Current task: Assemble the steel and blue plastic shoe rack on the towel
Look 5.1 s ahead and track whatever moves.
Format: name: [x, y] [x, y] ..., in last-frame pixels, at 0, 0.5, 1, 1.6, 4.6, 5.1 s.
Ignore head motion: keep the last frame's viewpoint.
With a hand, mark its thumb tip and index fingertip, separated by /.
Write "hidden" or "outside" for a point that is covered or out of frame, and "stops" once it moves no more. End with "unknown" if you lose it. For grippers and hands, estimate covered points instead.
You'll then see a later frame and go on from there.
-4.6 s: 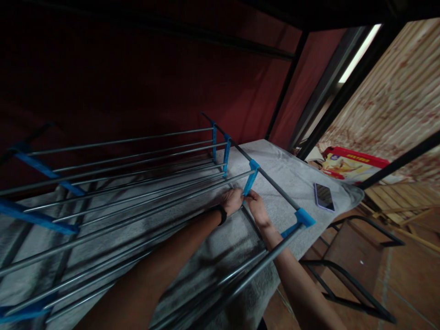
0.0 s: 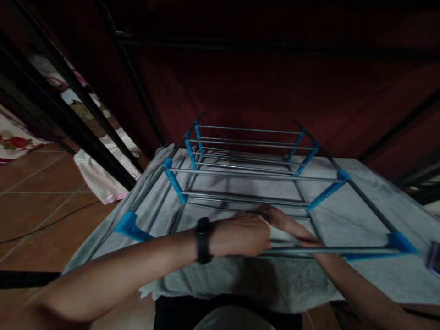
steel and blue plastic shoe rack: [254, 179] [254, 179] [232, 174] hidden [243, 172] [242, 172]
right hand: [262, 216]/[255, 213] [244, 217]/[241, 215] [235, 211]/[225, 204] [224, 208]/[220, 205] [270, 215]/[264, 215] unknown

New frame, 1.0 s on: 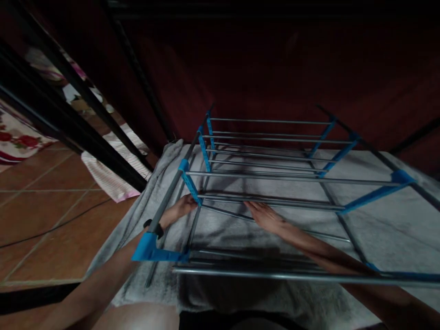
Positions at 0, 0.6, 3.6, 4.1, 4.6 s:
steel and blue plastic shoe rack: [275, 182] hidden [285, 176] [277, 175] [264, 178]
right hand: [255, 213]/[244, 204] [242, 210]/[237, 205] [296, 219]/[289, 218] unknown

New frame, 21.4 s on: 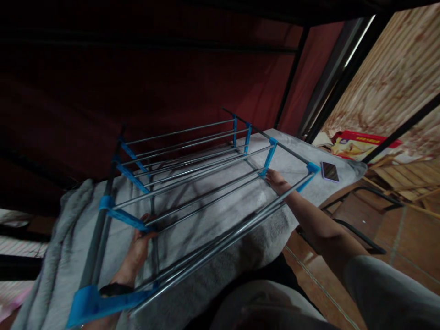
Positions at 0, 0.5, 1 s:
steel and blue plastic shoe rack: [199, 179] [213, 177] [217, 179]
left hand: [157, 231]/[151, 219] [146, 228]/[139, 217] [123, 263]/[120, 250]

